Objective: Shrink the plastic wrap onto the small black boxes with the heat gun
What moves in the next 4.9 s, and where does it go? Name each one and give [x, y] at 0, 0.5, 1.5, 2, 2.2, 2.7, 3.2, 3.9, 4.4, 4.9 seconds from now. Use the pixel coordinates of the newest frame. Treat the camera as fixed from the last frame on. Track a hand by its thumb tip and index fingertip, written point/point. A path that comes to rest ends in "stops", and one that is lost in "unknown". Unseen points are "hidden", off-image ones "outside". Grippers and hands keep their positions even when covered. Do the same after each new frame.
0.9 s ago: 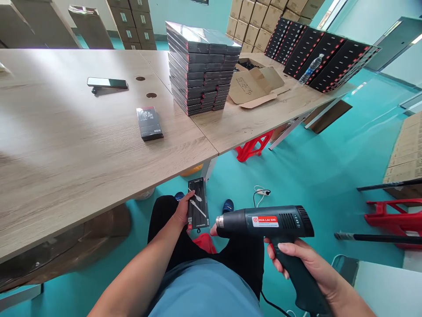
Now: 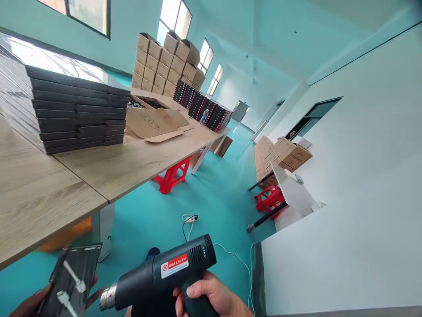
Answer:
small black box in plastic wrap: outside [64, 315] hidden hidden hidden outside [70, 307] [85, 314] outside outside
black heat gun with red label: [168, 272] [168, 311] [135, 294] [143, 275] [145, 268] [172, 257] [165, 262] [181, 253] [153, 272] [149, 252]
right hand: [187, 295]/[169, 299] outside outside unknown

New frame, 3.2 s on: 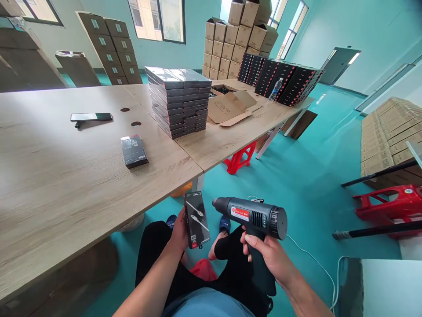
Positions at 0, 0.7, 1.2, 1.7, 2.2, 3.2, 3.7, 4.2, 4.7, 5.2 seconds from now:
small black box in plastic wrap: [196, 219] [204, 226] [200, 230] [198, 225] [195, 219] [201, 228] [198, 222] [198, 219] [193, 216] [191, 214]
black heat gun with red label: [252, 216] [264, 215] [244, 218] [242, 203] [242, 229] [260, 205] [245, 225] [251, 217] [240, 248] [252, 241]
left hand: [190, 206]/[199, 208] [197, 212]/[207, 217] [194, 214]/[200, 218] [193, 212]/[199, 216] [188, 208]/[196, 208] [194, 213]/[199, 216] [192, 210]/[196, 211] [190, 208]/[195, 210] [185, 204]/[198, 202] [181, 204]/[194, 203]
right hand: [244, 240]/[241, 246] [263, 229]/[253, 228] [246, 236]/[240, 237] [244, 236]/[245, 245] [250, 254]/[247, 259] [252, 225]/[246, 224] [253, 252]/[250, 255] [252, 248]/[248, 252] [251, 272]/[248, 277] [249, 268]/[242, 267]

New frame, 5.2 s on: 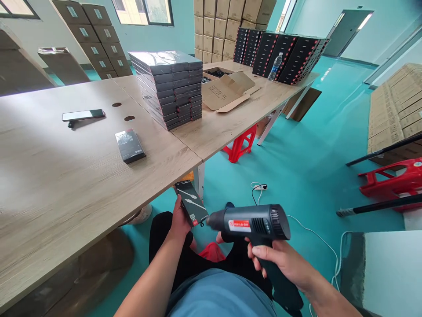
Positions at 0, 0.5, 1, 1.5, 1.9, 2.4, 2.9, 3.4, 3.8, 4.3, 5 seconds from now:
small black box in plastic wrap: [191, 203] [190, 206] [188, 209] [195, 207] [194, 208] [194, 209] [197, 211] [199, 219] [197, 217] [196, 212] [198, 216]
black heat gun with red label: [251, 222] [244, 218] [239, 223] [257, 206] [258, 206] [268, 223] [258, 208] [241, 178] [235, 210] [238, 190] [235, 174]
right hand: [248, 247]/[242, 247] [247, 243]/[241, 244] [239, 245]/[235, 248] [250, 227]/[246, 226] [253, 224]/[247, 221] [274, 244]/[264, 241] [257, 227]/[250, 224] [244, 195]/[240, 196] [245, 224]/[244, 226] [242, 219]/[242, 224] [234, 196]/[233, 200]

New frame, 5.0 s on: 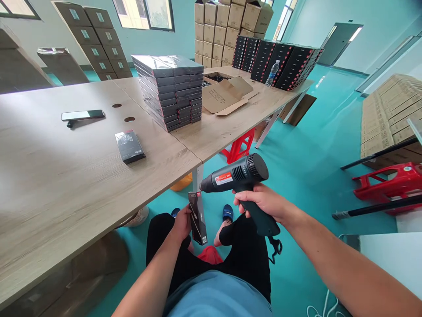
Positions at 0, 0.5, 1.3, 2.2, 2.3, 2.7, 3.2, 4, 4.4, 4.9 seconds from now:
small black box in plastic wrap: [197, 217] [189, 212] [192, 215] [200, 216] [200, 215] [198, 211] [198, 211] [196, 210] [197, 213] [192, 210]
black heat gun with red label: [236, 175] [235, 224] [252, 201] [249, 195] [243, 192] [246, 176] [242, 194] [235, 193] [241, 185] [232, 225]
left hand: [192, 211]/[193, 207] [187, 198]/[189, 199] [186, 201]/[196, 203] [195, 199]/[208, 203] [196, 199]/[205, 203] [194, 199]/[200, 202] [191, 197]/[201, 198] [190, 198]/[197, 200] [190, 200]/[201, 201] [185, 198]/[196, 198]
right hand: [235, 197]/[234, 201] [245, 251]/[243, 253] [257, 216]/[249, 216] [251, 212]/[245, 212] [245, 212]/[239, 214] [243, 203]/[240, 206] [248, 221]/[250, 227] [234, 225]/[236, 233] [236, 209]/[235, 215] [243, 243]/[242, 245]

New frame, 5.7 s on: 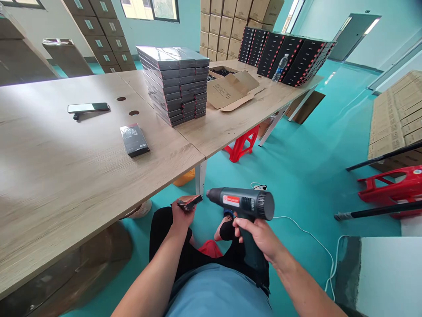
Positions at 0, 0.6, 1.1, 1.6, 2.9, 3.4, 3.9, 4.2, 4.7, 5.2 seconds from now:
small black box in plastic wrap: [189, 203] [195, 203] [198, 203] [204, 211] hidden hidden [210, 197] [197, 202] [201, 200] [200, 200]
black heat gun with red label: [243, 202] [267, 211] [261, 218] [261, 192] [247, 193] [259, 185] [266, 192] [245, 196] [248, 189] [258, 191]
left hand: [181, 199]/[184, 197] [190, 200]/[196, 195] [193, 203]/[195, 199] [200, 209]/[202, 205] unknown
right hand: [237, 222]/[235, 227] [269, 226]/[260, 225] [265, 241]/[257, 239] [263, 209]/[255, 209] [254, 214]/[252, 219] [268, 206]/[260, 205] [260, 212]/[254, 212] [243, 219]/[239, 221] [247, 209]/[243, 211] [257, 207]/[252, 207]

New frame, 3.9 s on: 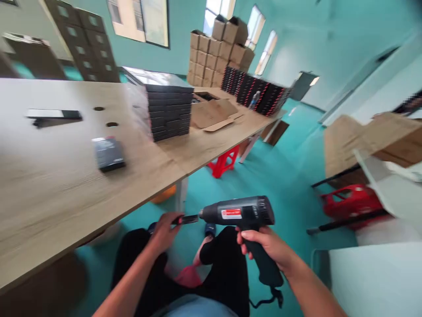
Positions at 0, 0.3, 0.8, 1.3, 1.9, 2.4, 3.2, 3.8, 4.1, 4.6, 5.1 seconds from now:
small black box in plastic wrap: [186, 219] [171, 226] [176, 223] [174, 223] [168, 224] [168, 224] [170, 227] [159, 233] [160, 232] [162, 230] [163, 228]
black heat gun with red label: [240, 212] [221, 217] [224, 210] [233, 211] [215, 218] [219, 224] [236, 204] [217, 249] [217, 246] [217, 240] [224, 240]
left hand: [176, 222]/[170, 214] [174, 231]/[179, 221] [170, 229]/[172, 220] [173, 229]/[172, 221] [170, 230]/[172, 220] [167, 229]/[168, 220] [165, 220]/[166, 216] [156, 214]/[165, 216] unknown
right hand: [234, 234]/[230, 234] [218, 243]/[214, 245] [222, 231]/[219, 233] [232, 228]/[228, 229] [216, 242]/[213, 244] [219, 242]/[214, 244] [226, 223]/[222, 224] [226, 279]/[224, 284] unknown

